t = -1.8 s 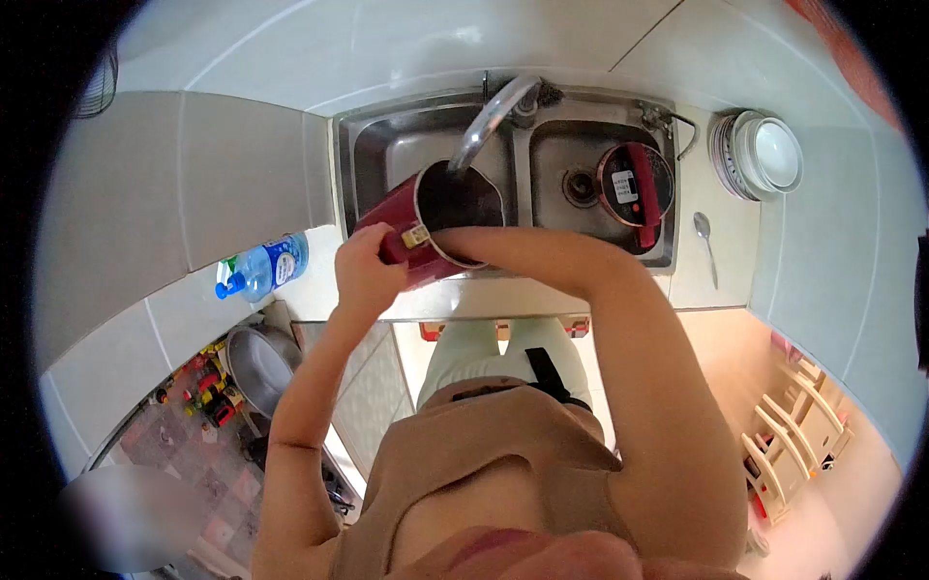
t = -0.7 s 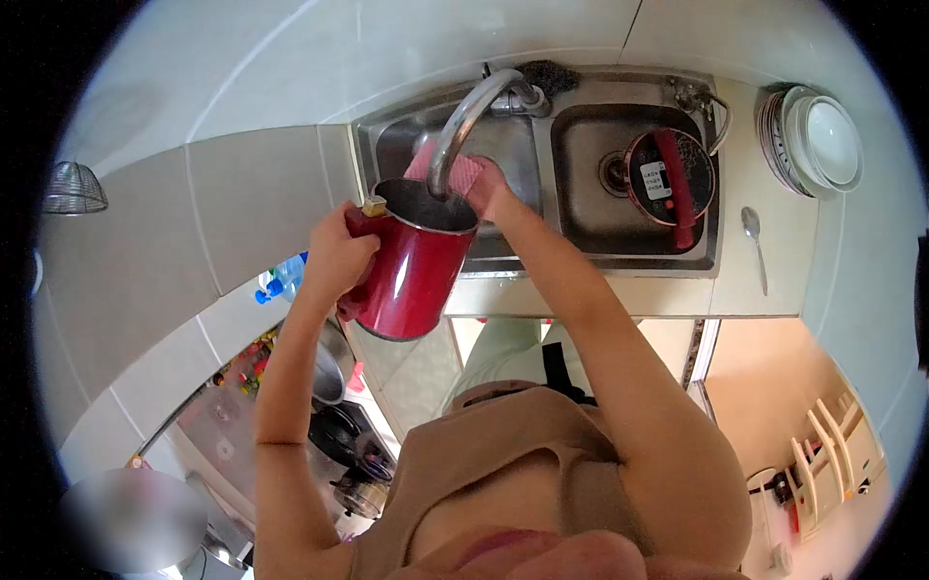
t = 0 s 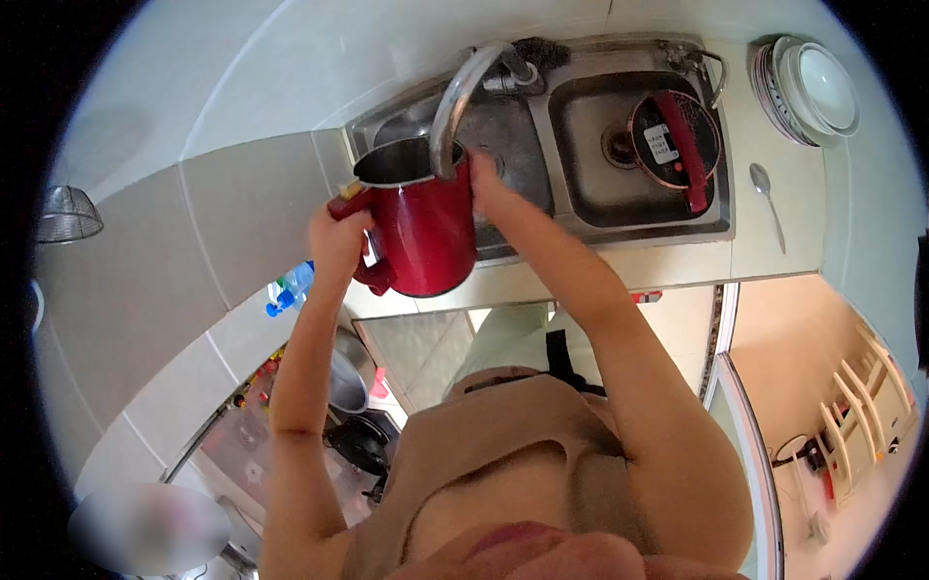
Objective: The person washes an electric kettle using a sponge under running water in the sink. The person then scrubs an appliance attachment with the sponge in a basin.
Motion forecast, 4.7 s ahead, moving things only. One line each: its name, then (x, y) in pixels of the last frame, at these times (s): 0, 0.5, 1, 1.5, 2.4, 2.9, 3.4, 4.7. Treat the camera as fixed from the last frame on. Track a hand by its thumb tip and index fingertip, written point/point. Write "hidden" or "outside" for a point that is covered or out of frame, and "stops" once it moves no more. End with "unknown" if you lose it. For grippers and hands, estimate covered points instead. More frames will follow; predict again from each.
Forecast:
red electric kettle body: (417, 219) (407, 214) (428, 262) (410, 258) (444, 204) (429, 214) (406, 222) (407, 227)
pink striped sponge: hidden hidden (457, 172) (465, 168) (483, 158) hidden hidden (449, 182)
curved chrome faucet: (463, 91) (463, 91) (463, 91) (463, 91) (465, 104) (463, 115) stops
left hand: (364, 216)/(364, 213) (353, 221)/(352, 218) (405, 205)/(400, 198) (404, 188)/(398, 187) (413, 255)/(403, 237) (413, 257)/(404, 238) (393, 252)/(387, 238) (405, 262)/(391, 248)
right hand: (457, 155)/(438, 160) (461, 199)/(446, 203) (457, 163)/(445, 155) (449, 187)/(462, 188) (484, 126)/(479, 129) (430, 209)/(423, 214) (450, 220)/(452, 217) (441, 173)/(429, 170)

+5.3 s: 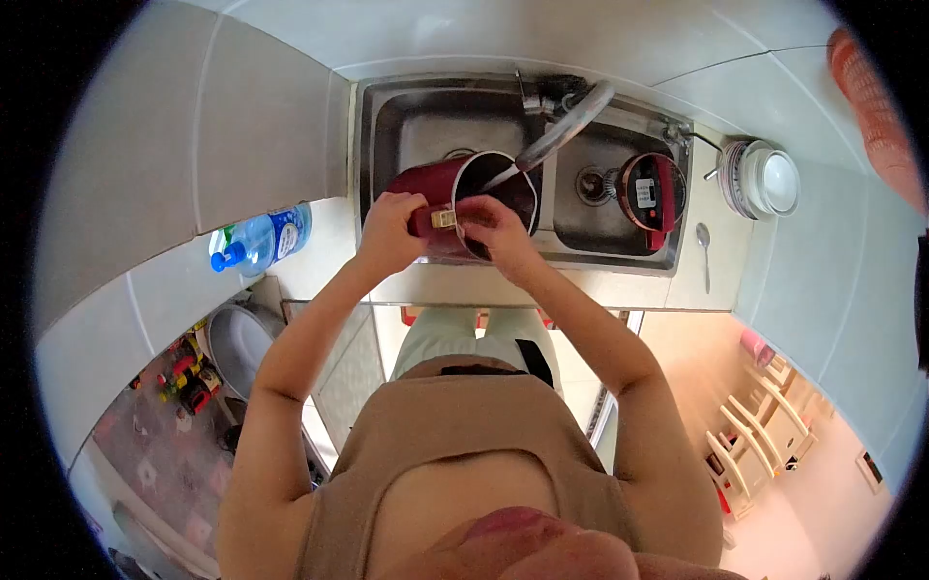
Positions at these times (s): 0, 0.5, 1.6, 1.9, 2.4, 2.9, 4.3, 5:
red electric kettle body: (457, 204) (460, 202) (451, 185) (456, 190) (466, 187) (461, 179) (450, 179) (473, 181)
pink striped sponge: (472, 212) (486, 197) (516, 185) (474, 173) hidden hidden (486, 147) hidden
left hand: (426, 230)/(424, 214) (432, 229)/(431, 211) (430, 217)/(425, 200) (440, 221)/(435, 204) (442, 216)/(438, 198) (432, 212)/(426, 193) (433, 215)/(429, 195) (452, 209)/(450, 189)
right hand: (464, 224)/(458, 210) (496, 197)/(489, 192) (516, 181)/(529, 175) (478, 172)/(464, 177) (441, 210)/(429, 205) (508, 99)/(511, 80) (483, 149)/(483, 152) (449, 225)/(444, 220)

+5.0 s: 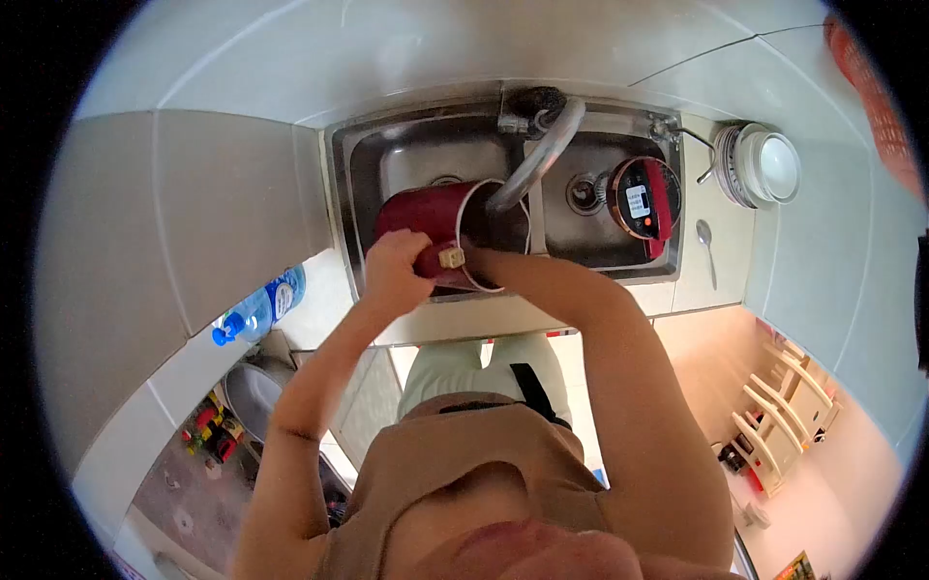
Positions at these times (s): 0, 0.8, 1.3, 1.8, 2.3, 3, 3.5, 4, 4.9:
red electric kettle body: (449, 232) (437, 225) (435, 235) (420, 225) (398, 269) (419, 238) (420, 238) (413, 286) (389, 303)
pink striped sponge: hidden hidden (463, 194) (464, 252) (447, 195) (460, 164) (462, 235) (440, 208) hidden
left hand: (431, 265)/(426, 246) (427, 251)/(423, 232) (411, 257)/(405, 236) (370, 260)/(364, 238) (427, 237)/(398, 212) (403, 224)/(384, 241) (425, 229)/(400, 237) (473, 231)/(427, 219) (454, 226)/(415, 233)
right hand: (439, 263)/(435, 258) (416, 252)/(411, 251) (472, 216)/(464, 198) (464, 202)/(437, 204) (473, 186)/(447, 174) (486, 179)/(453, 173) (488, 199)/(455, 186) (442, 186)/(429, 183) (449, 223)/(450, 226)

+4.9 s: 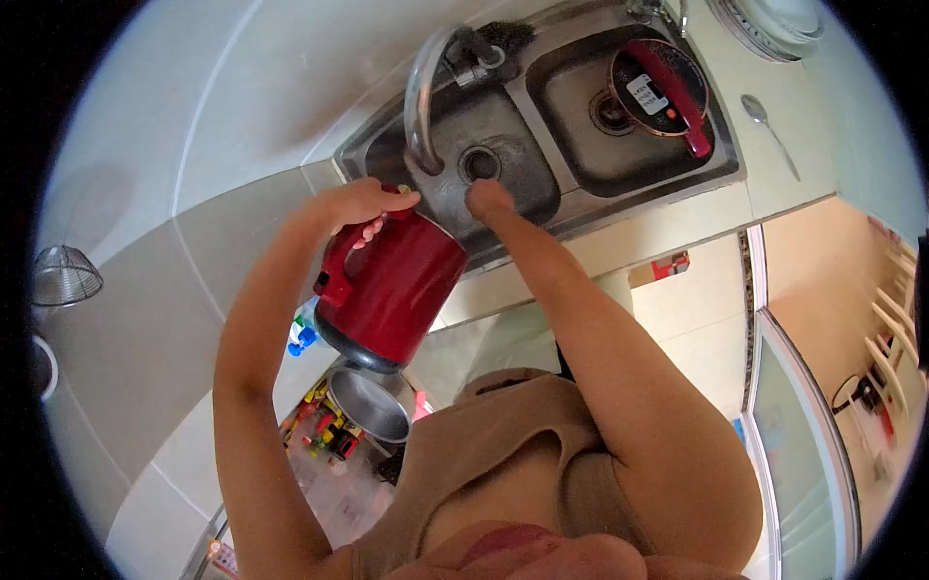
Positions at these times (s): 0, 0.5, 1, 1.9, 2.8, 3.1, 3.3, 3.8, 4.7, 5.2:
red electric kettle body: (392, 287) (420, 328) (714, 229) (816, 127) (802, 133) stops
pink striped sponge: hidden hidden hidden hidden (461, 314) (485, 306) (485, 302) (647, 241) (728, 199) (743, 200)
round gray basin: (369, 402) (369, 402) (369, 402) hidden (372, 398) (375, 409) (382, 417) (445, 298) (464, 169) (464, 169)
metal spoon: (768, 130) (768, 130) (764, 123) (804, 188) hidden hidden hidden hidden hidden hidden
left hand: (417, 199)/(382, 219) (427, 291)/(397, 291) (676, 375)/(666, 319) (818, 181)/(808, 154) (404, 418)/(410, 408) (412, 437)/(413, 434) (417, 456)/(417, 454) (449, 380)/(449, 379) (459, 225)/(465, 222) (590, 120)/(549, 124)
right hand: (472, 191)/(478, 193) (519, 190)/(514, 171) (783, 151)/(789, 140) (805, 195)/(802, 197) (480, 261)/(471, 244) (506, 254)/(492, 238) (513, 241)/(496, 230) (658, 196)/(639, 186) (734, 188)/(720, 173) (739, 195)/(726, 180)

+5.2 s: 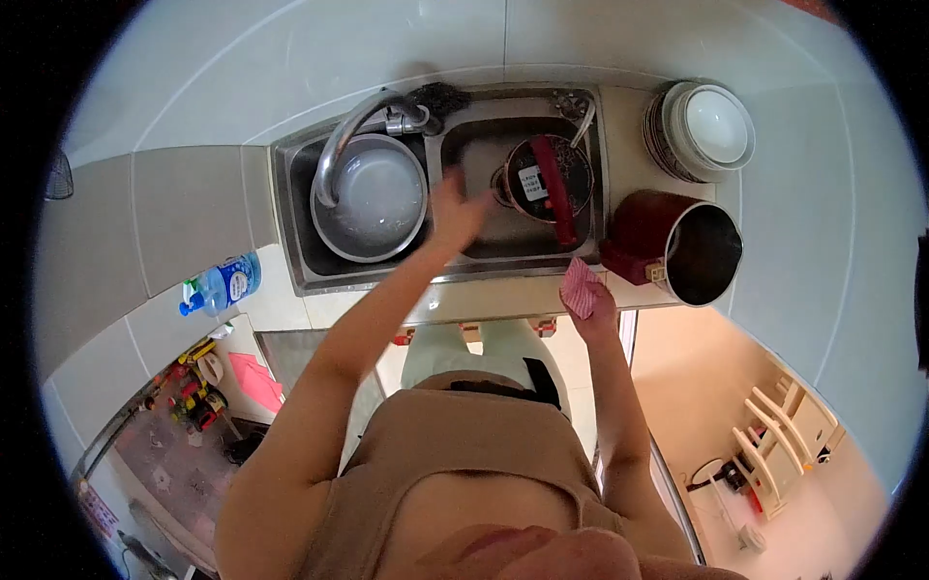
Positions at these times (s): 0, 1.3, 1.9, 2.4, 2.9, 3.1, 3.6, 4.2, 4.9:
pink striped sponge: (578, 289) (364, 197) (321, 192) (321, 192) (321, 192) (321, 192) (321, 192) (333, 202) (343, 213)
red lid with metal blender shaft: (549, 181) (285, 261) (298, 248) (310, 243) (333, 231) (333, 234) (336, 243) (320, 253) (302, 253)
left hand: (475, 192)/(442, 185) (260, 268)/(247, 245) (275, 247)/(270, 232) (293, 254)/(295, 223) (328, 252)/(329, 221) (320, 255)/(310, 223) (313, 240)/(309, 242) (305, 250)/(299, 247) (290, 258)/(281, 250)
right hand: (589, 283)/(581, 269) (373, 209)/(369, 188) (340, 199)/(339, 192) (352, 209)/(357, 210) (380, 162)/(373, 164) (353, 202)/(351, 207) (387, 175)/(389, 176) (355, 199)/(354, 188) (371, 219)/(379, 211)

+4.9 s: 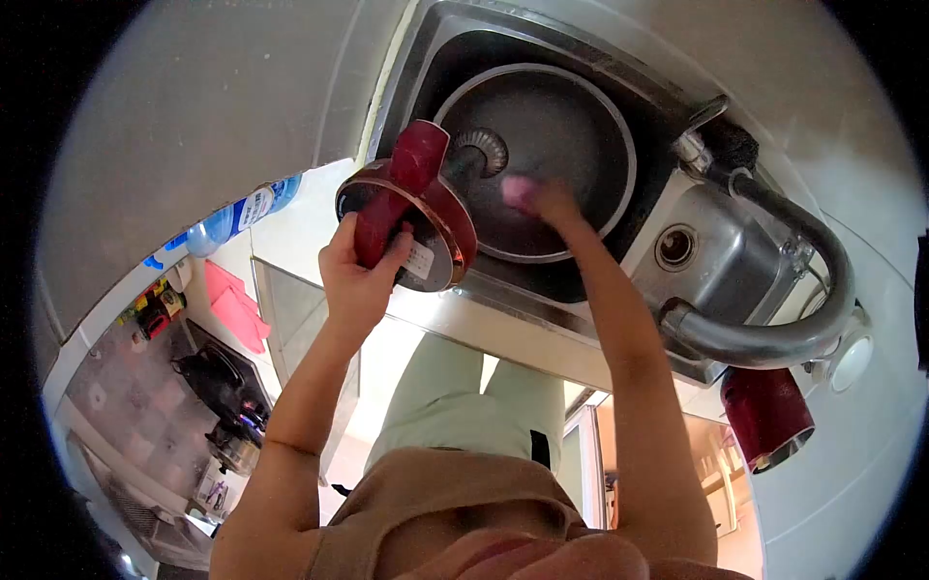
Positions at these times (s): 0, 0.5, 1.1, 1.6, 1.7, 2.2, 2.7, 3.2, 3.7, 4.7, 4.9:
pink striped sponge: (520, 193) (485, 169) (489, 164) (513, 176) (520, 169) (568, 191) (572, 183) (491, 188) (512, 184) (543, 171) (566, 145)
red lid with metal blender shaft: (412, 217) (410, 225) (424, 238) (433, 236) (438, 238) (477, 254) (424, 237) (428, 239) (441, 255) (434, 258) (427, 261)
left hand: (406, 242)/(389, 213) (391, 266)/(362, 199) (404, 275)/(405, 223) (415, 287)/(446, 238) (428, 297)/(463, 263) (382, 280)/(364, 240) (356, 223)/(356, 198) (358, 216)/(364, 199) (390, 237)/(385, 202) (426, 313)/(471, 277) (421, 317)/(465, 284)
right hand: (517, 194)/(527, 184) (483, 180)/(478, 169) (481, 176)/(468, 168) (508, 189)/(502, 174) (518, 182)/(514, 168) (531, 180)/(525, 169) (548, 183)/(556, 179) (493, 205)/(494, 198) (499, 185)/(494, 170) (531, 175)/(530, 160) (552, 147)/(557, 133)

